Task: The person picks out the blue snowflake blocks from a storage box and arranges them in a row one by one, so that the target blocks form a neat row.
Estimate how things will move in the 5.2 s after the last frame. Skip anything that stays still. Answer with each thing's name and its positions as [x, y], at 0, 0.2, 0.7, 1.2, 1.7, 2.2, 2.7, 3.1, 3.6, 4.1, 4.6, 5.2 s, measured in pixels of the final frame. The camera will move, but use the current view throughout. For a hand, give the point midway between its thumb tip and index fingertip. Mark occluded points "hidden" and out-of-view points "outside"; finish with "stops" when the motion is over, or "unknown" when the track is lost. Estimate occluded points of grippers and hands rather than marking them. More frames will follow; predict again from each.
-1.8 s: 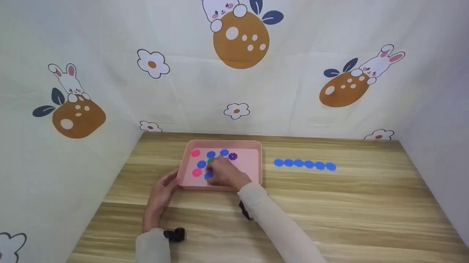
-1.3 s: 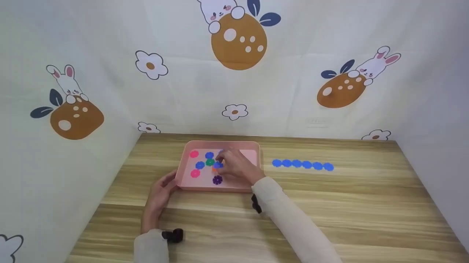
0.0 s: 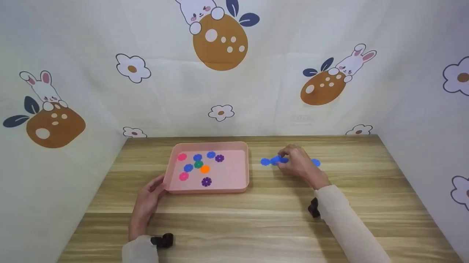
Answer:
blue snowflake block: [280, 159] [295, 159] [321, 159] [326, 162] stops
blue snowflake block: [188, 168] [188, 168] [188, 168] [188, 168] [188, 168] [188, 168] [188, 168] [188, 168] [188, 168] [189, 169] [193, 162] [237, 144]
right hand: [276, 162] [290, 162] [318, 162] [323, 165] [296, 141] [243, 130] [202, 143] [186, 159] [184, 169] [184, 171] [189, 165] [232, 146]

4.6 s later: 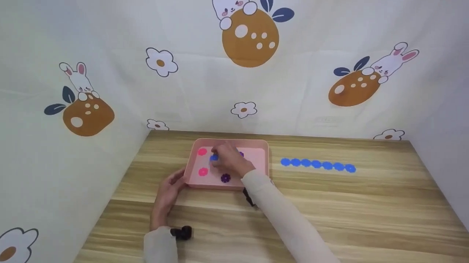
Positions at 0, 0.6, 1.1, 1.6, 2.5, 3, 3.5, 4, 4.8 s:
blue snowflake block: [214, 158] [259, 142] [316, 141] [357, 157] [363, 169] stops
right hand: [209, 160] [254, 144] [312, 143] [352, 158] [334, 147] [277, 130] [234, 128] [223, 142] [227, 152]

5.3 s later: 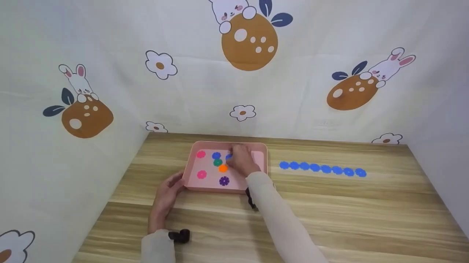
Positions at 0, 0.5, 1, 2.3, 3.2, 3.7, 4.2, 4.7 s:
blue snowflake block: [229, 157] [229, 153] [240, 148] [358, 157] [373, 173] stops
right hand: [225, 158] [224, 153] [236, 148] [354, 156] [369, 170] [331, 135] [272, 125] [234, 135]

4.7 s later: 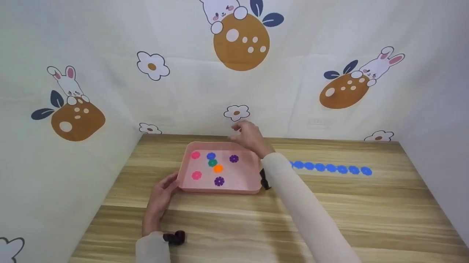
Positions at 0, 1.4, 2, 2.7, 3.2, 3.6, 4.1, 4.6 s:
blue snowflake block: [211, 156] [211, 155] [211, 155] [220, 151] [243, 149] [272, 146] [321, 145] [368, 156]
right hand: [228, 135] [206, 156] [208, 156] [216, 153] [239, 149] [268, 146] [319, 146] [365, 158]

